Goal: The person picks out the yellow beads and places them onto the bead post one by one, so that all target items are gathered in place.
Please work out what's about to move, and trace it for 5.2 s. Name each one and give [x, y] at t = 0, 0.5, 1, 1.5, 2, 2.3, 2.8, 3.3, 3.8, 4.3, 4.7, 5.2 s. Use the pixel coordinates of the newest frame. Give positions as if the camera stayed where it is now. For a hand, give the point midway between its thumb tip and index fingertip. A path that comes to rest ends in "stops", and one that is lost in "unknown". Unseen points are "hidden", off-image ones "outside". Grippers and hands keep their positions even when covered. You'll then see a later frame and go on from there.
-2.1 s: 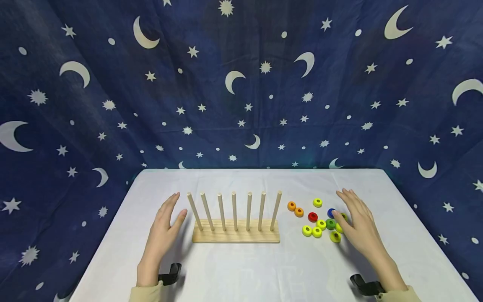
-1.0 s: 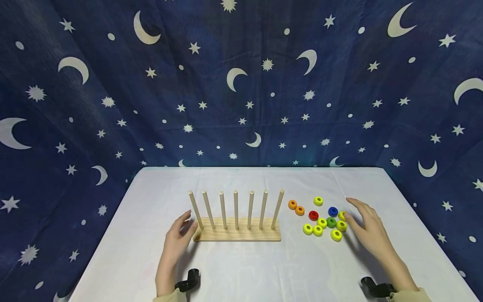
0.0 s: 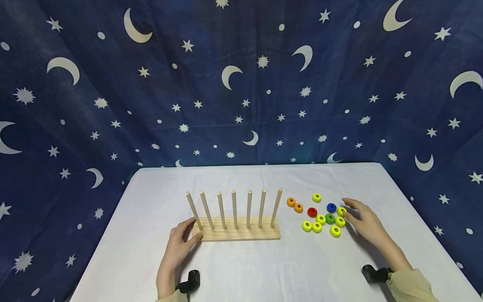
yellow bead: [342, 211] [342, 212] [342, 211] [343, 210] [345, 207] [345, 205] [344, 201] [341, 198] [336, 195] [331, 193] [324, 190] [314, 187]
right hand: [346, 206] [346, 211] [345, 211] [346, 211] [348, 208] [348, 205] [346, 201] [344, 198] [339, 195] [332, 192] [326, 189] [316, 187]

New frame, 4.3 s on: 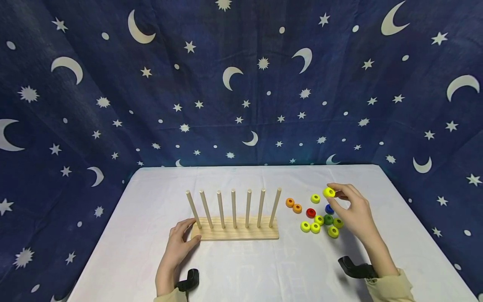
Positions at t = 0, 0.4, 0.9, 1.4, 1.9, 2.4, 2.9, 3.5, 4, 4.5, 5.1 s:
yellow bead: [329, 193] [322, 190] [312, 186] [298, 184] [285, 185] [282, 185] [281, 188] [279, 191] [279, 192] [278, 194] [270, 225]
right hand: [331, 192] [324, 190] [315, 187] [299, 185] [286, 185] [282, 186] [281, 189] [279, 191] [279, 193] [279, 195] [285, 197]

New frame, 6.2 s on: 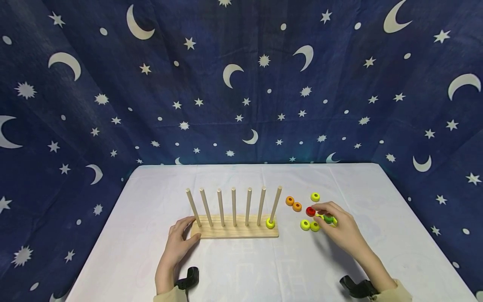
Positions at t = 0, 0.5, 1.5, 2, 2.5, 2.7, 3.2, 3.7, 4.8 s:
yellow bead: hidden hidden [333, 229] [333, 229] [333, 229] [333, 229] [333, 228] [330, 222] [315, 208]
right hand: [316, 215] [327, 220] [333, 228] [333, 231] [333, 231] [333, 231] [332, 229] [329, 223] [316, 209]

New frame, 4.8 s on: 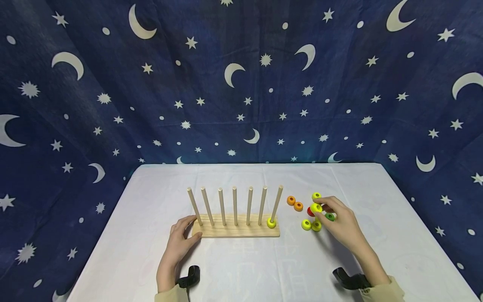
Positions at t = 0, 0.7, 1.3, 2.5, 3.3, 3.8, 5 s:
yellow bead: [316, 208] [311, 200] [304, 193] [291, 183] [284, 183] [282, 184] [280, 188]
right hand: [317, 209] [312, 201] [305, 194] [292, 184] [284, 183] [282, 185] [279, 188]

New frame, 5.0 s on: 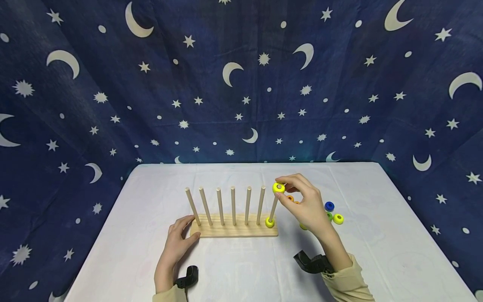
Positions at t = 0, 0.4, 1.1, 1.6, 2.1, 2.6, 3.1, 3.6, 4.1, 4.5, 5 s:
yellow bead: [278, 188] [278, 189] [271, 219] stops
right hand: [278, 188] [278, 190] [281, 192] [288, 198] [295, 204] [304, 207] [311, 211] [321, 214] [330, 216] [336, 216] [338, 217]

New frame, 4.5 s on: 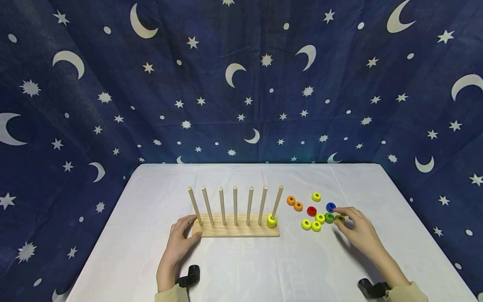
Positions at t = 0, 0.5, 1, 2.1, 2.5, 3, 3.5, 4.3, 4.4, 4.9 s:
yellow bead: [340, 220] [340, 220] [340, 219] [340, 219] [340, 218] [339, 216] [338, 210] [332, 202] [331, 200] [324, 197]
right hand: [338, 217] [340, 218] [340, 220] [341, 221] [342, 219] [341, 218] [340, 211] [333, 202] [332, 202] [325, 196]

